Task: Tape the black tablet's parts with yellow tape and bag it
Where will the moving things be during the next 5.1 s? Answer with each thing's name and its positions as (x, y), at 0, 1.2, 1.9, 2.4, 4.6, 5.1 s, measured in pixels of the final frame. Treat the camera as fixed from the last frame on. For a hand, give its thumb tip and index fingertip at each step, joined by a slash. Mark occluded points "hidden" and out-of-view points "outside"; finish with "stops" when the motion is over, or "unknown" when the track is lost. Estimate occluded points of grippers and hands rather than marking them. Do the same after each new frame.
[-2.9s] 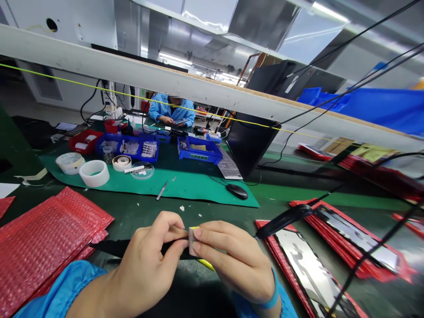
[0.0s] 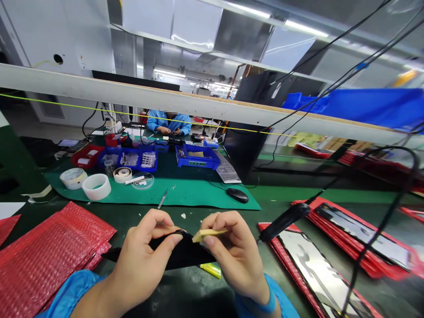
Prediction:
black tablet: (180, 254) (175, 252) (175, 264) hidden (174, 252) (187, 274)
small yellow and tan sanding pad: (208, 235) (183, 227) (177, 234) (179, 232) (231, 220) (231, 220)
left hand: (174, 232)/(170, 231) (172, 227)/(163, 221) (180, 241)/(163, 205) unknown
right hand: (207, 234)/(213, 231) (187, 241)/(178, 216) (176, 257)/(170, 229) (185, 254)/(179, 221) (195, 222)/(190, 207) (188, 229)/(197, 246)

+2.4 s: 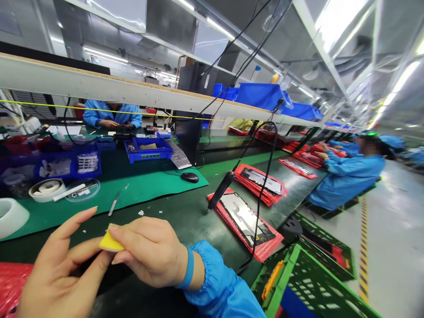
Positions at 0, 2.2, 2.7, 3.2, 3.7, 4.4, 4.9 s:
black tablet: hidden (114, 263) (126, 282) (128, 280) (117, 290) (113, 290) (117, 291)
small yellow and tan sanding pad: (113, 240) (180, 203) stops
right hand: (117, 264)/(108, 230) (135, 221)/(131, 207) (127, 232)/(144, 243) (126, 236)/(144, 245) (119, 247)/(139, 249) (122, 240)/(136, 241) (121, 241)/(137, 242)

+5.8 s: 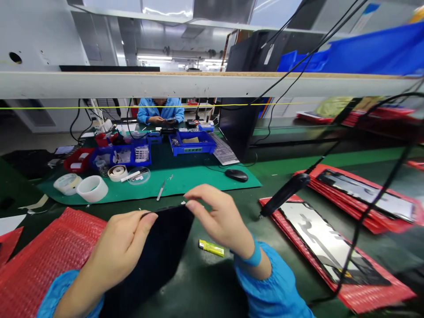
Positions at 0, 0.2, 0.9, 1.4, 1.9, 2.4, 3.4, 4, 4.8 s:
black tablet: (152, 259) (153, 252) (155, 260) (164, 255) (165, 264) (166, 271) (167, 258) (164, 266) (169, 249)
small yellow and tan sanding pad: hidden hidden hidden (177, 214) (159, 231) (152, 230) (157, 226) (154, 223) (171, 227)
left hand: (153, 214)/(144, 240) (150, 213)/(141, 239) (155, 218)/(153, 235) (159, 224)/(163, 235) (161, 233)/(165, 245) (169, 243)/(171, 244) (165, 231)/(163, 247) (166, 237)/(164, 246) (163, 228)/(166, 240)
right hand: (187, 199)/(185, 201) (205, 182)/(205, 183) (211, 186)/(213, 184) (185, 220)/(175, 220) (173, 254)/(147, 236) (170, 261)/(146, 242) (176, 246)/(154, 230) (173, 250)/(152, 234) (176, 230)/(164, 220)

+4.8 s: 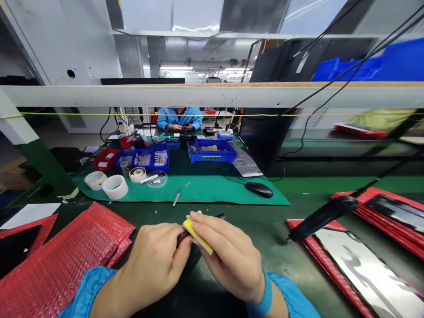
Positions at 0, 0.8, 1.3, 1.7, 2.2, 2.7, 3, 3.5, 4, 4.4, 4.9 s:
black tablet: (191, 258) (186, 262) (187, 275) (195, 275) (188, 283) (186, 285) (185, 286) (185, 287) (189, 285) stops
small yellow and tan sanding pad: (197, 236) (202, 220) (213, 218) (217, 217) stops
left hand: (186, 234)/(188, 248) (183, 231)/(185, 245) (183, 228)/(164, 252) (185, 235)/(164, 258) (189, 243)/(180, 277) (190, 244)/(173, 274) (190, 248)/(176, 278) (189, 249)/(175, 277) (194, 248)/(184, 277) (194, 251)/(185, 276) (193, 255)/(186, 280)
right hand: (200, 239)/(190, 227) (213, 228)/(201, 220) (210, 205)/(209, 212) (216, 205)/(211, 201) (204, 266)/(183, 245) (201, 272)/(182, 246) (199, 270)/(180, 245) (200, 270)/(181, 247) (206, 272)/(191, 256) (203, 261)/(197, 264) (211, 264)/(195, 261)

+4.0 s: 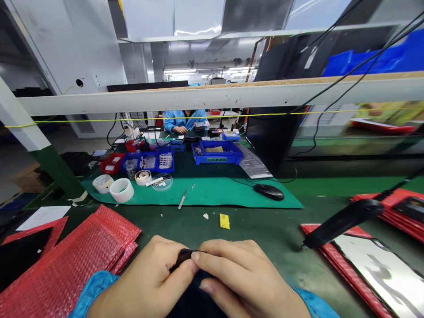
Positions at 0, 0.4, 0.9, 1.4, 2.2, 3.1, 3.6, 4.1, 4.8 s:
black tablet: (193, 295) (193, 297) (195, 295) (194, 293) hidden hidden hidden (196, 280) (196, 282)
left hand: (199, 255)/(189, 285) (199, 258)/(191, 284) (198, 263)/(191, 289) (191, 258)/(181, 280) (214, 269)/(220, 280) unknown
right hand: (211, 282)/(196, 263) (208, 270)/(202, 273) (216, 273)/(200, 270) (213, 267)/(184, 253) unknown

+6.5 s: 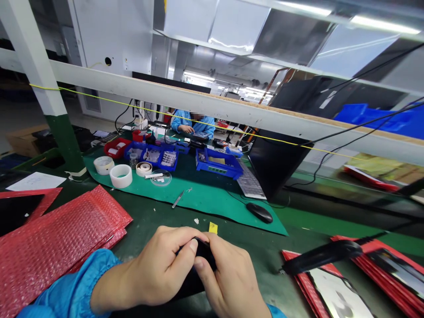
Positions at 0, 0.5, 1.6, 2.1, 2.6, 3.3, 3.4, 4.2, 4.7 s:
black tablet: (192, 279) (192, 279) (199, 283) (209, 295) (211, 293) (211, 285) stops
left hand: (194, 242)/(214, 245) (196, 243)/(214, 247) (203, 261)/(223, 256) (214, 293)/(241, 302) (212, 290)/(233, 306) (210, 269)/(233, 268) (211, 270)/(234, 270) (209, 270)/(233, 274) (209, 268)/(229, 275)
right hand: (196, 253)/(195, 245) (196, 256)/(194, 247) (206, 269)/(202, 234) unknown

